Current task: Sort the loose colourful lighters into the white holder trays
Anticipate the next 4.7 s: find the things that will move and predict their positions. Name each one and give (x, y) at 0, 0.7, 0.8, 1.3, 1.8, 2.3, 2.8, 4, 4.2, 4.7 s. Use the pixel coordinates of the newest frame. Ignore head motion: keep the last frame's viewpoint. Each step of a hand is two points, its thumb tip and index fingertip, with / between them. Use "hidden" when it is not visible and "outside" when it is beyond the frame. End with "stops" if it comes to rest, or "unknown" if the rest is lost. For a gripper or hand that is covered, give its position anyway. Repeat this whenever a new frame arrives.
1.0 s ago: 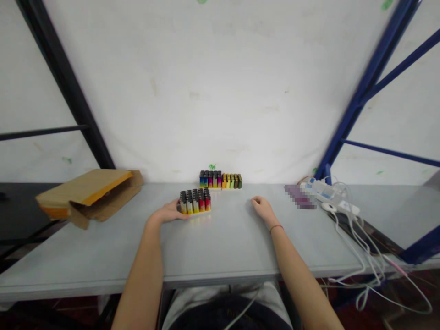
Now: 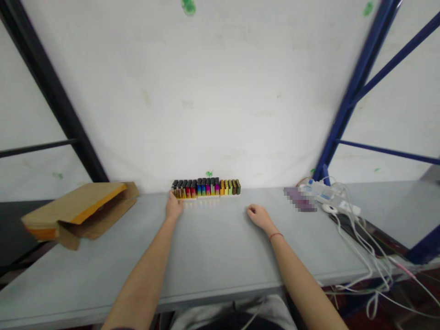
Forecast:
white lighter holder tray: (182, 197) (185, 191) (185, 193) (185, 193) (185, 193) (185, 193) (186, 193) (183, 199) (189, 221) (247, 221)
bunch of rainbow metallic lighters: (181, 191) (185, 186) (185, 187) (185, 187) (185, 187) (185, 187) (185, 187) (183, 196) (188, 215) (246, 212)
right hand: (249, 211)/(246, 214) (248, 212)/(247, 211) (246, 213)/(246, 209) (245, 215)/(245, 210) (247, 197)/(236, 196) (254, 197)/(242, 196) (240, 203)/(238, 204) (224, 222)/(224, 222) (214, 235)/(214, 211) (249, 227)/(252, 208)

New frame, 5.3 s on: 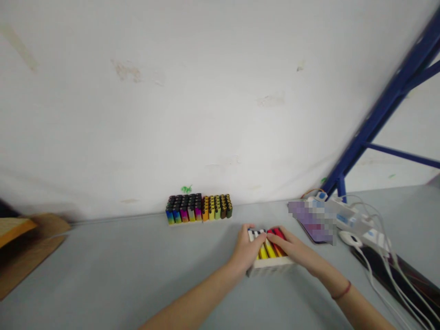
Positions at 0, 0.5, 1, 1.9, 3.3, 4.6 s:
white lighter holder tray: (271, 258) (272, 264) (271, 264) (271, 266) (279, 292) (133, 241)
bunch of rainbow metallic lighters: (267, 244) (267, 241) (263, 240) (261, 234) (263, 235) (261, 245)
left hand: (263, 235)/(255, 227) (257, 221)/(259, 218) (258, 220)/(257, 215) (249, 226)/(255, 221) (265, 257)/(272, 243) (120, 242)/(121, 236)
right hand: (267, 233)/(268, 238) (263, 223)/(264, 228) (260, 213)/(259, 211) (264, 222)/(258, 211) (277, 265)/(287, 276) (266, 308)/(261, 271)

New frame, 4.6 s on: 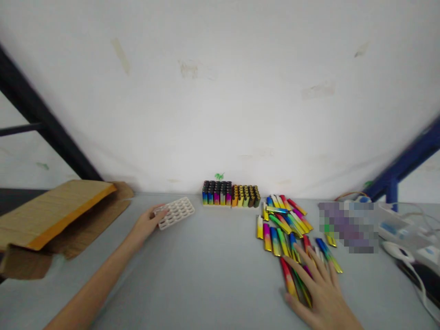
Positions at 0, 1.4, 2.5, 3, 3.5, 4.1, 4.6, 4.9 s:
white lighter holder tray: (175, 213) (186, 200) stops
left hand: (167, 210)/(167, 206) (280, 222)/(272, 209) (295, 223)/(291, 211) (293, 222)/(290, 210) (282, 237)/(283, 226) (288, 262)/(284, 236) (280, 240)/(280, 226) (288, 235)/(292, 223)
right hand: (289, 292)/(285, 259) (277, 205)/(278, 202) (314, 193)/(309, 193) (299, 200)/(301, 198) (290, 218)/(288, 214) (306, 233)/(303, 224) (296, 230)/(294, 217) (290, 225)/(286, 215)

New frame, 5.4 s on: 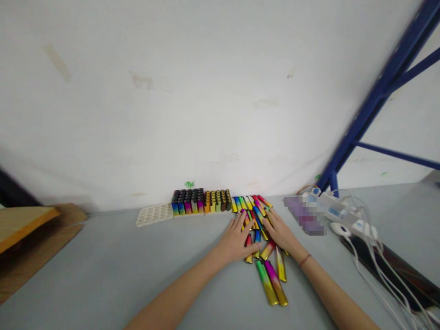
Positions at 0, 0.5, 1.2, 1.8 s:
left hand: (261, 246)/(253, 220) (268, 286)/(267, 246) (273, 277)/(267, 249) (275, 278)/(270, 258)
right hand: (262, 219)/(262, 208) (271, 265)/(271, 236) (275, 249)/(268, 236) (278, 252)/(271, 242)

